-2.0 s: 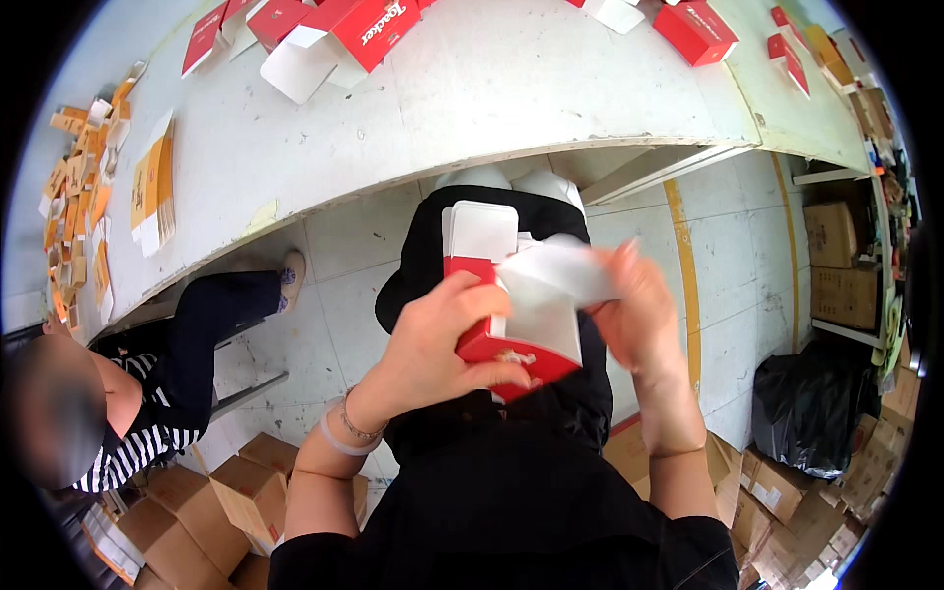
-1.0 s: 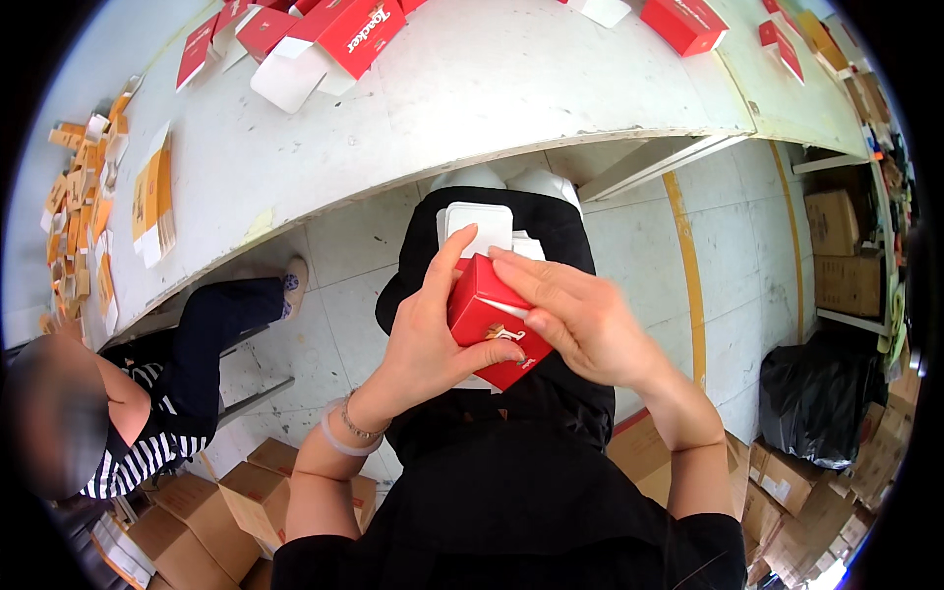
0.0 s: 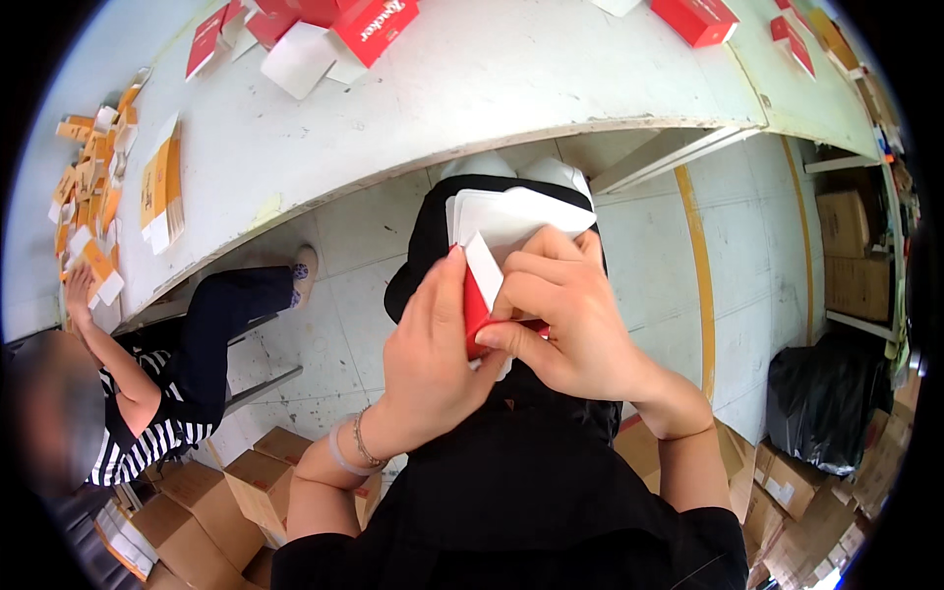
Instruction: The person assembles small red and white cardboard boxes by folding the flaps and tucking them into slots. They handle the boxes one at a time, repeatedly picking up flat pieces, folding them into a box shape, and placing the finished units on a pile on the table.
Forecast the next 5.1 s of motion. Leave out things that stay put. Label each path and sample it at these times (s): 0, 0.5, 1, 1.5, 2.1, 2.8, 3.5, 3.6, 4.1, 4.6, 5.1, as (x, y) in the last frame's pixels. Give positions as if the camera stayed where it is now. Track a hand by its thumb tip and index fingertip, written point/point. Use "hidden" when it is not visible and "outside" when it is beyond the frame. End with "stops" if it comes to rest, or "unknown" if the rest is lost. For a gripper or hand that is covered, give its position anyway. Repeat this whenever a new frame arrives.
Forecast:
red and white cardboard box: (367, 142) (319, 87) (319, 87) (319, 87) (319, 87) outside outside stops
red and white cardboard box: (499, 288) (501, 308) (472, 258) (466, 212) (300, 175) hidden hidden hidden hidden hidden hidden
red and white cardboard box: hidden hidden (481, 314) (481, 314) (481, 314) (502, 317) (886, 204) hidden (794, 193) (539, 163) outside
left hand: (509, 345)/(450, 248) (516, 348)/(470, 276) (494, 302)/(475, 209) (505, 269)/(472, 154) (339, 172)/(295, 33) (488, 70)/outside (559, 297)/(570, 162) (589, 309)/(567, 189) (568, 335)/(544, 222) (540, 333)/(498, 234) (463, 197)/(440, 117)
right hand: (496, 327)/(515, 314) (511, 314)/(537, 303) (516, 235)/(501, 187) (479, 267)/(479, 183) (500, 290)/(506, 236) (493, 312)/(509, 271) (600, 234)/(625, 207) (597, 253)/(620, 213) (585, 297)/(602, 259) (586, 270)/(559, 231) (564, 274)/(548, 201)

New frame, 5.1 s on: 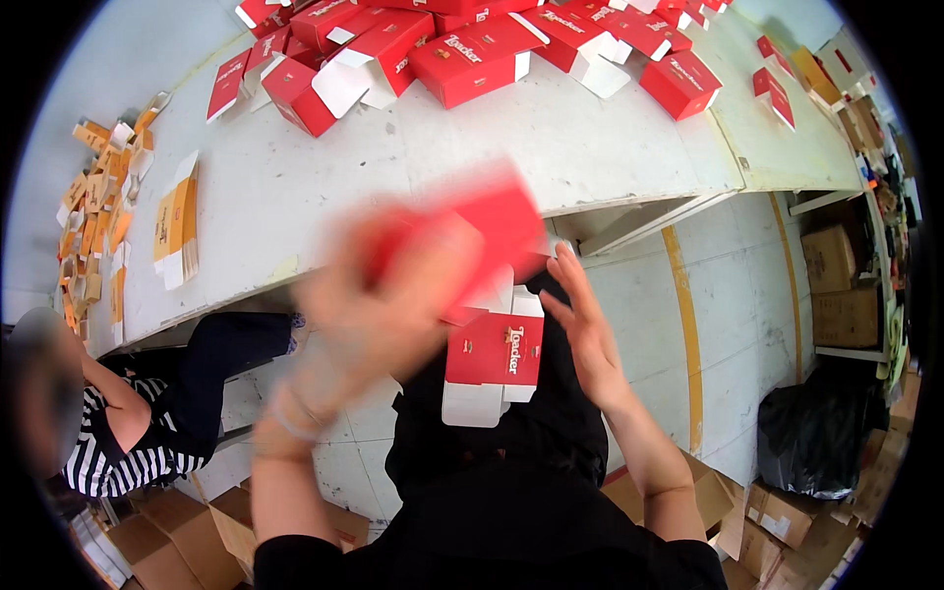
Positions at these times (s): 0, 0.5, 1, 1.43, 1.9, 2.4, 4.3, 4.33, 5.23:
red and white cardboard box: (491, 351) (488, 361) (507, 333) (525, 364) (507, 360) (497, 368) hidden hidden hidden
left hand: (466, 279)/(452, 211) (487, 356)/(473, 268) (521, 383)/(464, 263) (519, 410)/(504, 338) (513, 396)/(482, 297) (504, 377)/(489, 295) (520, 388)/(509, 341) (525, 393)/(510, 342) (537, 392)/(516, 310)
right hand: (551, 345)/(539, 278) (494, 362)/(518, 346) (520, 357)/(550, 288) (622, 277)/(570, 269) (552, 342)/(535, 313) (529, 376)/(510, 332) (531, 357)/(555, 355) (533, 354)/(557, 356) (543, 375)/(564, 348)

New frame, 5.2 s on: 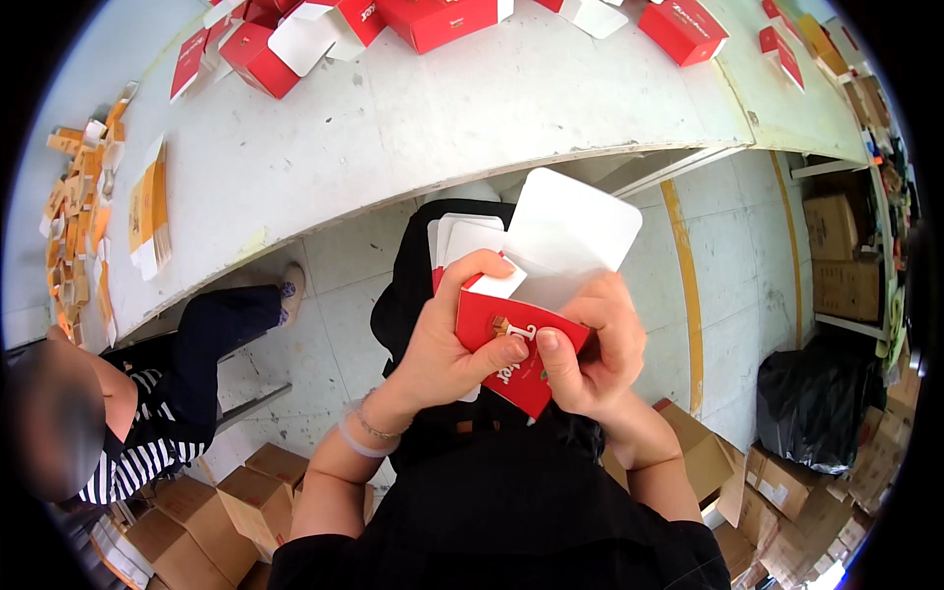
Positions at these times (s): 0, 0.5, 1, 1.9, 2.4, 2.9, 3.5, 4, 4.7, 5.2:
red and white cardboard box: (524, 327) (506, 325) (462, 115) hidden hidden hidden hidden hidden hidden hidden
red and white cardboard box: (465, 258) (465, 258) (465, 258) (479, 294) (515, 346) (477, 331) (743, 47) (760, 54) stops
red and white cardboard box: hidden hidden hidden hidden (461, 274) (461, 274) (477, 300) (478, 308) (498, 288) (521, 341)
left hand: (525, 359)/(500, 267) (519, 370)/(474, 243) (471, 198)/(430, 61) (507, 339)/(424, 210) (520, 393)/(497, 325) (512, 361)/(455, 244) (467, 290)/(420, 244) (467, 308)/(449, 260) (524, 342)/(452, 221) (524, 387)/(500, 310)
right hand: (531, 341)/(554, 311) (554, 316)/(539, 276) (581, 296)/(562, 222) (547, 318)/(579, 280) (656, 275)/(619, 230) (521, 351)/(506, 285) (753, 91)/(738, 90) (504, 298)/(520, 260) (539, 328)/(564, 283) (624, 270)/(583, 240)

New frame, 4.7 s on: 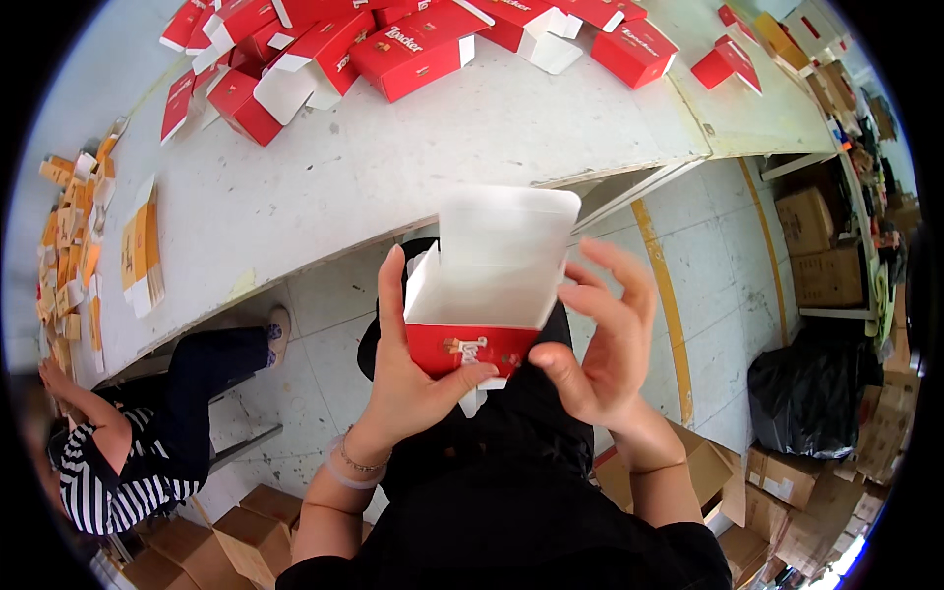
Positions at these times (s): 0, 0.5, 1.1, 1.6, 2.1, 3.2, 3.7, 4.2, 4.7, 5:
red and white cardboard box: (475, 317) (498, 364) (470, 358) hidden hidden hidden hidden hidden hidden hidden
red and white cardboard box: hidden (426, 299) (426, 299) (454, 347) (469, 331) (462, 345) (80, 188) hidden hidden hidden
red and white cardboard box: hidden hidden hidden hidden (427, 307) (427, 307) (427, 307) (477, 344) (494, 358) (487, 361)
left hand: (502, 366)/(429, 259) (507, 408)/(478, 338) (496, 374)/(430, 276) (278, 59)/(267, 13) (499, 381)/(446, 291) (498, 384)/(418, 262) (329, 131)/(286, 38) (476, 369)/(459, 298) (489, 399)/(444, 309) (492, 409)/(463, 337)
right hand: (512, 349)/(532, 308) (587, 291)/(548, 267) (500, 396)/(473, 326) (472, 344)/(480, 315) (474, 350)/(493, 343) (505, 339)/(485, 311) (491, 327)/(496, 281) (471, 360)/(499, 351) (491, 380)/(501, 337) (609, 290)/(567, 256)

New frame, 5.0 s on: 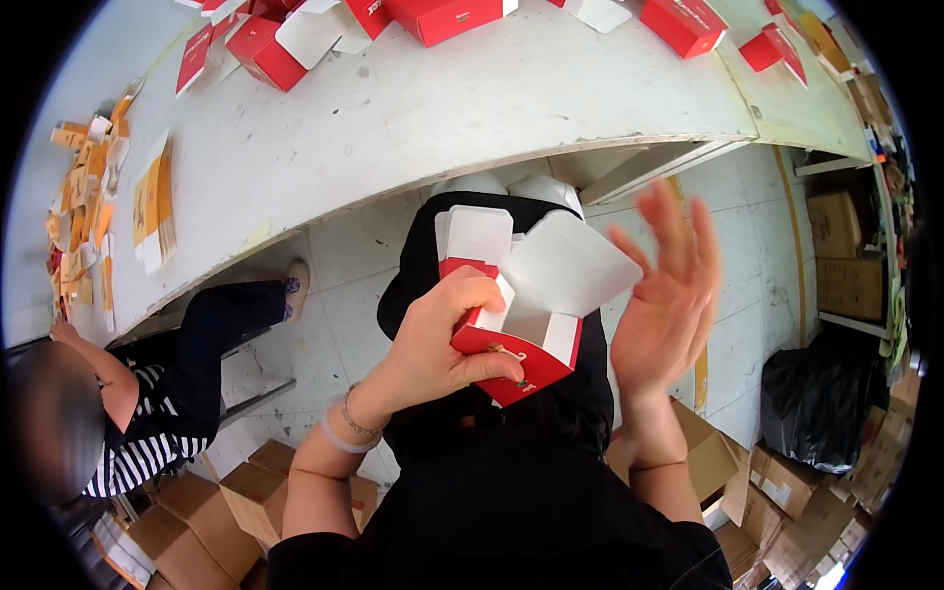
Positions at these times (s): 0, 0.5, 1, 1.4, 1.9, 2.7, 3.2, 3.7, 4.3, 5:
red and white cardboard box: (521, 327) (498, 314) hidden hidden hidden hidden hidden hidden hidden hidden
red and white cardboard box: (474, 249) (474, 249) (474, 249) (517, 303) (533, 330) (504, 303) (503, 303) (501, 286) hidden hidden
red and white cardboard box: hidden hidden hidden hidden (476, 233) (476, 233) (476, 233) (484, 283) (489, 322) (522, 332)
left hand: (520, 380)/(495, 299) (526, 348)/(465, 232) outside (525, 351)/(483, 251) (535, 381)/(498, 286) (532, 359)/(485, 255) (529, 359)/(475, 241) (513, 316)/(466, 195) (488, 327)/(469, 236) (525, 367)/(489, 283)
right hand: (662, 261)/(617, 218) (520, 349)/(513, 267) (486, 305)/(508, 269) (497, 322)/(530, 307) (526, 359)/(553, 310) (531, 320)/(527, 269) (535, 292)/(535, 258) (551, 362)/(521, 248) (488, 318)/(508, 304) (572, 315)/(573, 298)

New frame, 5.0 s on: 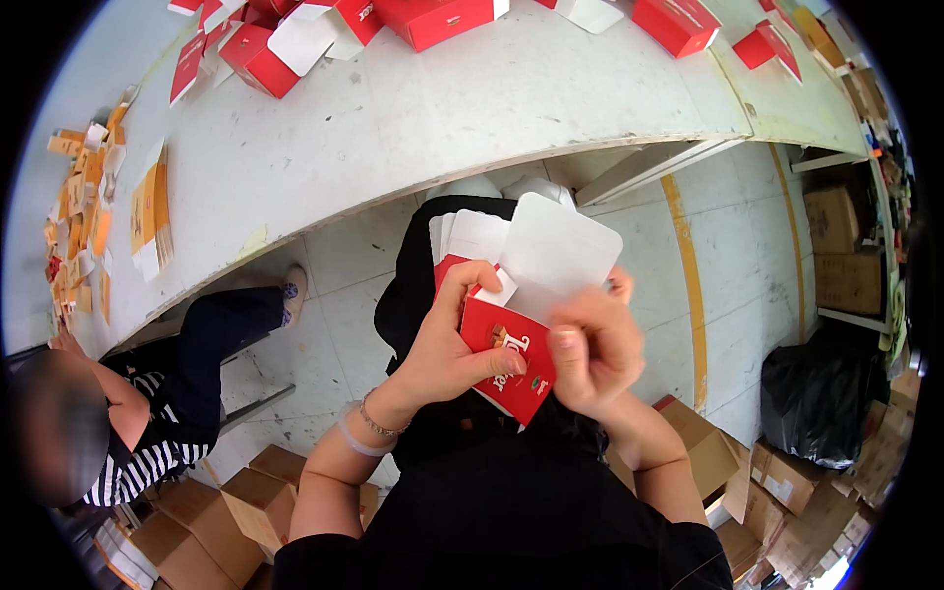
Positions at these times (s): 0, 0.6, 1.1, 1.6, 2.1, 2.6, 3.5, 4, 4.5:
red and white cardboard box: (516, 336) (496, 316) hidden hidden hidden hidden hidden hidden hidden
red and white cardboard box: (469, 248) (469, 248) (469, 248) (511, 304) (515, 342) (498, 326) hidden hidden hidden
red and white cardboard box: hidden hidden hidden (466, 261) (466, 261) (466, 261) (466, 261) (529, 244) (514, 320)
left hand: (521, 370)/(483, 287) (517, 357)/(456, 261) outside (512, 369)/(488, 272) (515, 384)/(477, 308) (508, 371)/(464, 283) outside (467, 306)/(443, 245) (466, 296)/(449, 262)
right hand: (565, 319)/(566, 302) (525, 327)/(508, 272) (491, 308)/(507, 262) (493, 344)/(518, 326) (542, 354)/(559, 312) (541, 322)/(523, 277) (467, 283)/(481, 250) (454, 325)/(476, 317) (514, 317)/(528, 302)

